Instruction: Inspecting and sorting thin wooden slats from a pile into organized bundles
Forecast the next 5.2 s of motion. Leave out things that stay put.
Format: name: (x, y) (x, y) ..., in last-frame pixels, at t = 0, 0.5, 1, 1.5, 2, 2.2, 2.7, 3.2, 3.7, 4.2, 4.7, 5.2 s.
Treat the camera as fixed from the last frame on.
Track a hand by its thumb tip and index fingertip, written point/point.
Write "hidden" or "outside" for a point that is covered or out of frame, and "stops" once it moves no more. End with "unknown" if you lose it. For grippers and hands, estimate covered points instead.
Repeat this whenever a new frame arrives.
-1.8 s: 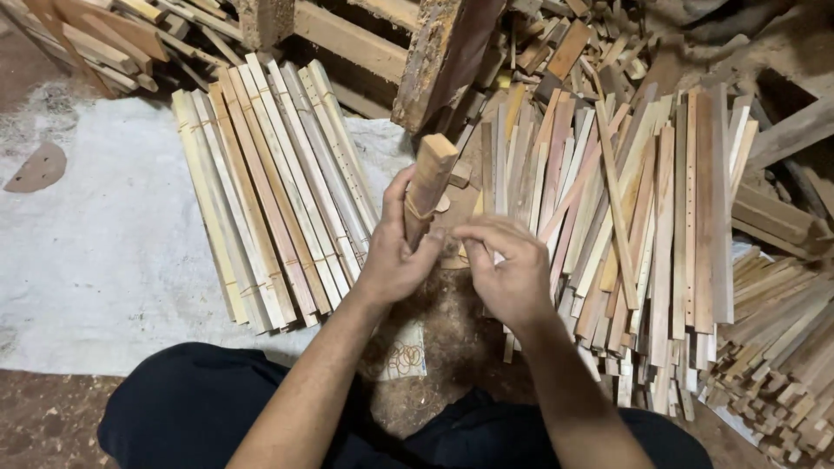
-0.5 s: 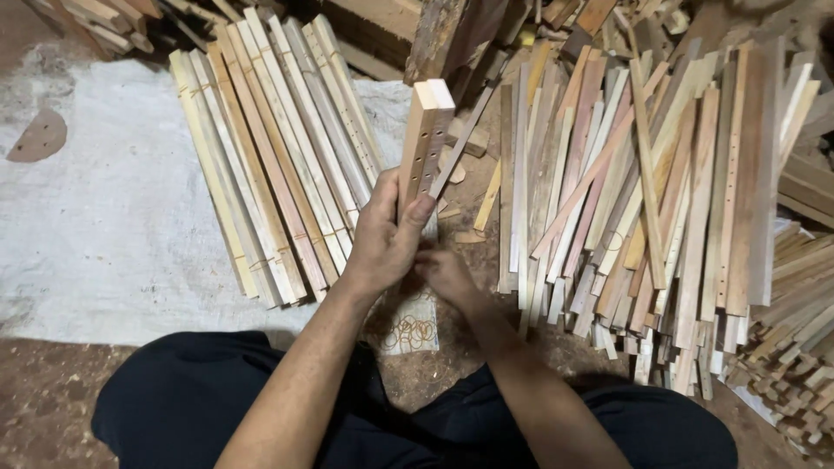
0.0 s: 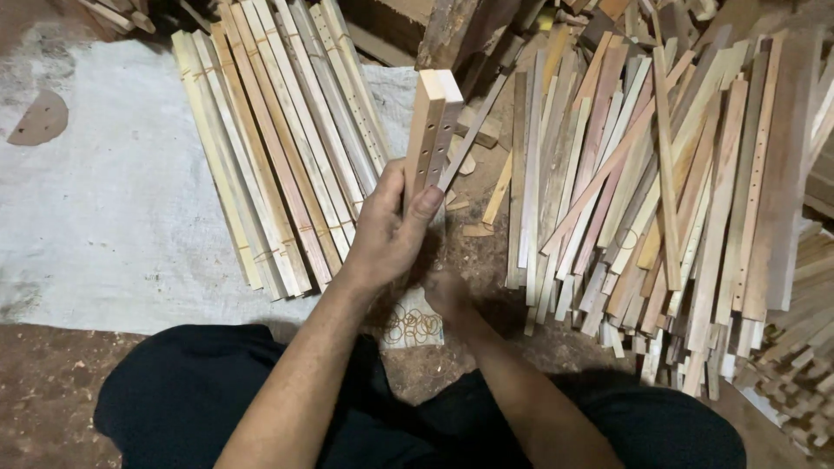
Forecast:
pair of tan drilled wooden slats: (422, 169) (422, 184) (441, 217) (427, 210) (476, 228) (468, 214) (475, 235) (442, 202) (349, 145) (328, 125) (306, 111) (333, 122)
orange rubber band: hidden hidden (475, 208) (510, 216) (524, 215) (470, 254) (528, 221) (443, 204) (329, 106) hidden hidden hidden
left hand: (437, 191)/(433, 179) (437, 192)/(435, 175) (463, 233)/(443, 166) (444, 227)/(447, 211) (498, 255)/(497, 229) (495, 240)/(497, 193) (506, 244)/(492, 221) (489, 230)/(464, 164) (345, 112)/(335, 94) (365, 221)/(361, 209) (346, 213)/(343, 204) (460, 229)/(455, 219)
right hand: (427, 290)/(429, 283) (429, 261)/(430, 255) (473, 214)/(469, 202) (544, 187)/(547, 219) (591, 129)/(554, 104) (484, 293)/(473, 313) (544, 137)/(526, 159) (446, 264)/(453, 216) (388, 314)/(400, 307) (363, 234)/(371, 216) (350, 214)/(352, 192) (513, 257)/(513, 248)

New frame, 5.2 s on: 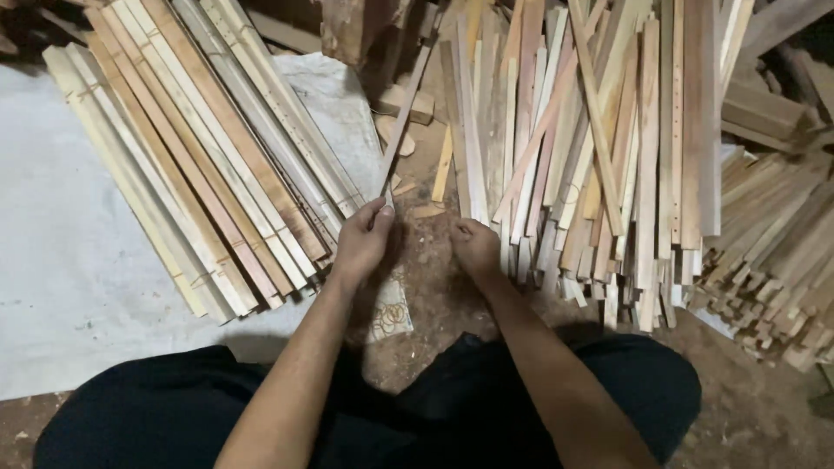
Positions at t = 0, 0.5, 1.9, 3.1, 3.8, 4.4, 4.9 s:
pale grey drilled wooden slat: (405, 111) (405, 111) (425, 111) (338, 131) (350, 157) (366, 183) (382, 183)
grey-brown drilled wooden slat: (461, 137) (469, 132) (465, 144) (348, 137) (359, 162) (371, 191) (388, 192)
orange rubber band: hidden hidden hidden hidden (395, 220) (421, 172) (363, 218)
left hand: (388, 211)/(385, 202) (418, 228)/(420, 227) (408, 212)/(411, 218) (341, 172)/(339, 147) (347, 176)/(350, 150) (389, 205)/(382, 208) (418, 198)/(407, 207)
right hand: (455, 229)/(454, 220) (470, 232)/(482, 234) (450, 249)/(442, 258) (377, 305)/(380, 281) (393, 214)/(393, 211) (451, 139)/(439, 165) (379, 260)/(356, 251)

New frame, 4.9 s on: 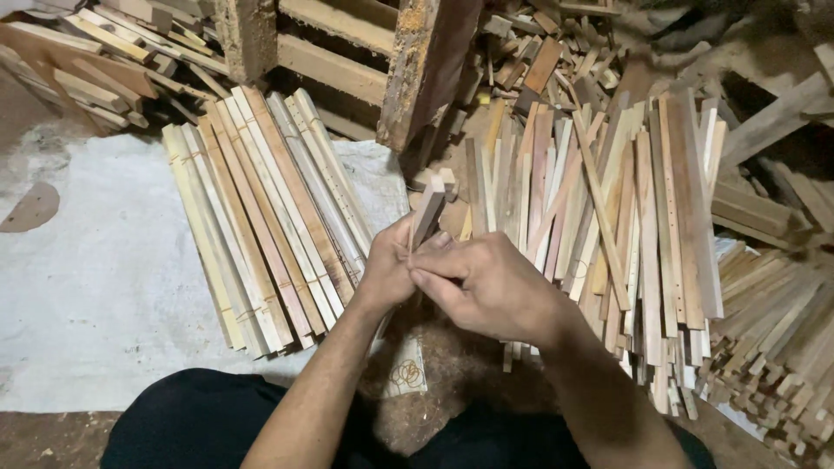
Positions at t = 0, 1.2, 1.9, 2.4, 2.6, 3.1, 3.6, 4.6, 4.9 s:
pale grey drilled wooden slat: (414, 241) (414, 240) (527, 183) (380, 211) (377, 211) (377, 215) (378, 219) (386, 236) (403, 243)
grey-brown drilled wooden slat: (425, 241) (424, 242) (532, 193) (393, 210) (389, 210) (389, 215) (390, 218) (396, 236) (414, 245)
orange rubber band: hidden hidden hidden hidden hidden hidden (411, 328) (453, 245) (447, 209)
left hand: (454, 239)/(445, 246) (449, 242)/(432, 200) (418, 229)/(425, 252) (390, 218)/(392, 206) (388, 219)/(391, 207) (390, 222)/(392, 211) (398, 221)/(394, 205) (415, 239)/(412, 217) (445, 261)/(443, 238)
right hand: (424, 279)/(406, 273) (459, 242)/(453, 232) (496, 203)/(495, 193) (404, 310)/(403, 308) (396, 337)/(403, 332) (405, 347)/(407, 333) (407, 326)/(410, 338) (483, 221)/(477, 235) (452, 207)/(443, 213)

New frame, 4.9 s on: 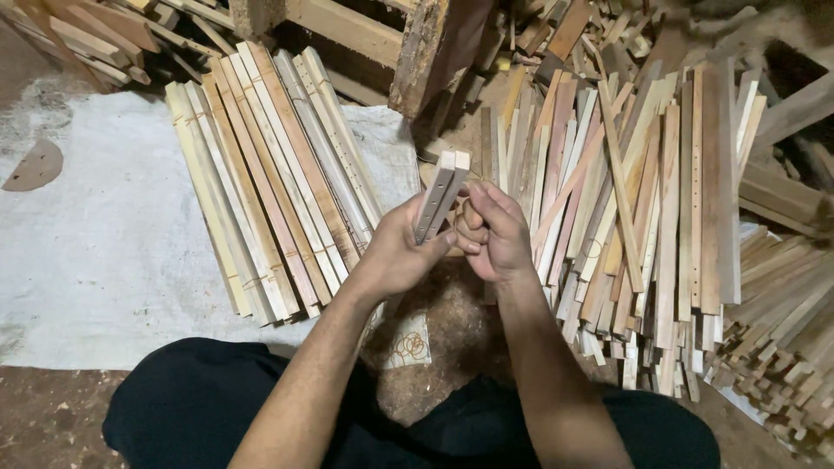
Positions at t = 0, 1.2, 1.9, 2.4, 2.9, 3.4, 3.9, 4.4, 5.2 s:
pale grey drilled wooden slat: (424, 221) (452, 228) (412, 207) (359, 155) (345, 152) (340, 137) (343, 148) stops
grey-brown drilled wooden slat: (435, 224) (459, 232) (422, 206) (364, 157) (348, 154) (342, 139) (340, 151) stops
orange rubber band: (469, 185) (485, 210) (406, 207) (317, 69) (308, 89) (316, 71) hidden hidden hidden
left hand: (466, 241)/(465, 217) (483, 231)/(483, 207) (433, 204)/(422, 174) (380, 220)/(364, 204) (374, 238)/(368, 224) (383, 216)/(369, 209) (445, 238)/(436, 228) (486, 260)/(489, 256) (585, 249)/(576, 242)
right hand: (475, 183)/(464, 189) (522, 133)/(504, 147) (399, 279)/(396, 262) (384, 272)/(389, 256) (372, 225)/(372, 210) (378, 222)/(377, 216) (489, 273)/(503, 268) (539, 256)/(548, 262) (600, 260)/(604, 262)

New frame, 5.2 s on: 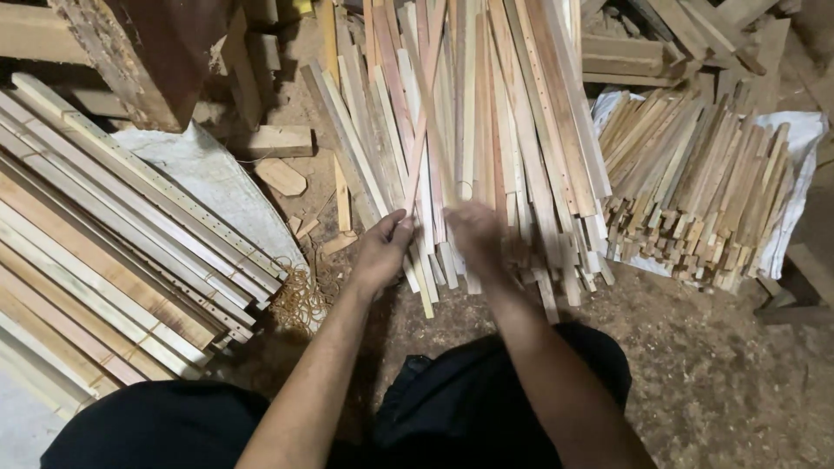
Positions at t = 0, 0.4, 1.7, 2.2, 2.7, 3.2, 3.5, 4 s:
yellowish drilled wooden slat: (433, 117) (330, 160) (302, 164) (204, 207) (263, 192) (327, 190) (204, 224) (172, 296)
pink drilled wooden slat: (424, 111) (416, 113) (362, 135) (242, 184) (304, 174) (354, 180) (252, 203) (241, 249)
orange rubber band: (457, 191) (457, 191) (457, 191) (457, 191) (457, 191) (456, 194) (321, 199) (166, 273)
left hand: (411, 224)/(407, 214) (340, 220)/(342, 209) (308, 248)/(328, 251) (194, 254)/(233, 271) (269, 237)/(277, 221) (334, 227)/(336, 209) (204, 265)/(215, 248) (88, 347)/(38, 274)
right hand: (447, 214)/(452, 215) (393, 226)/(395, 228) (349, 288)/(337, 275) (282, 366)/(270, 352) (419, 222)/(415, 221) (449, 202)/(447, 204) (323, 191)/(327, 190) (117, 281)/(133, 274)

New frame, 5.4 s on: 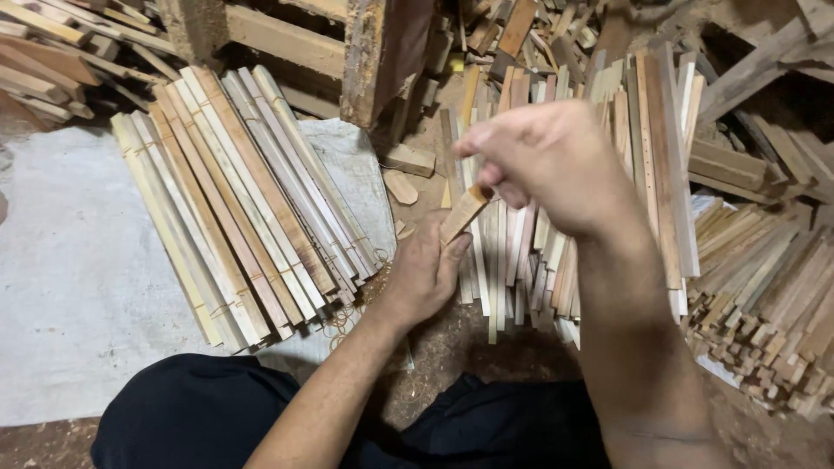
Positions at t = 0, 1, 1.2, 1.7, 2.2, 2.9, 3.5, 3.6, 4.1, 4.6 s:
yellowish drilled wooden slat: (446, 237) (312, 214) (417, 202) (413, 175) (443, 175) (585, 194) (451, 198) (432, 204) (420, 215) (420, 215)
pink drilled wooden slat: (452, 241) (311, 209) (416, 196) (395, 173) (429, 174) (572, 191) (437, 197) (418, 204) (404, 214) (405, 214)
orange rubber band: hidden hidden hidden (569, 217) (569, 217) (588, 225) (479, 186) (452, 189) (430, 199) (439, 211)
left hand: (460, 236)/(460, 227) (217, 201)/(230, 169) (251, 213)/(295, 210) (413, 186)/(415, 157) (443, 181)/(448, 175) (580, 199)/(584, 195) (448, 201)/(453, 185) (431, 205)/(421, 172) (417, 220)/(409, 176) (417, 217)/(429, 213)
right hand: (476, 137)/(464, 147) (420, 238)/(390, 244) (470, 187)/(462, 179) (378, 262)/(376, 256) (414, 270)/(412, 259) (575, 236)/(571, 238) (457, 194)/(456, 185) (434, 193)/(433, 185) (428, 194)/(427, 198) (462, 176)/(446, 211)

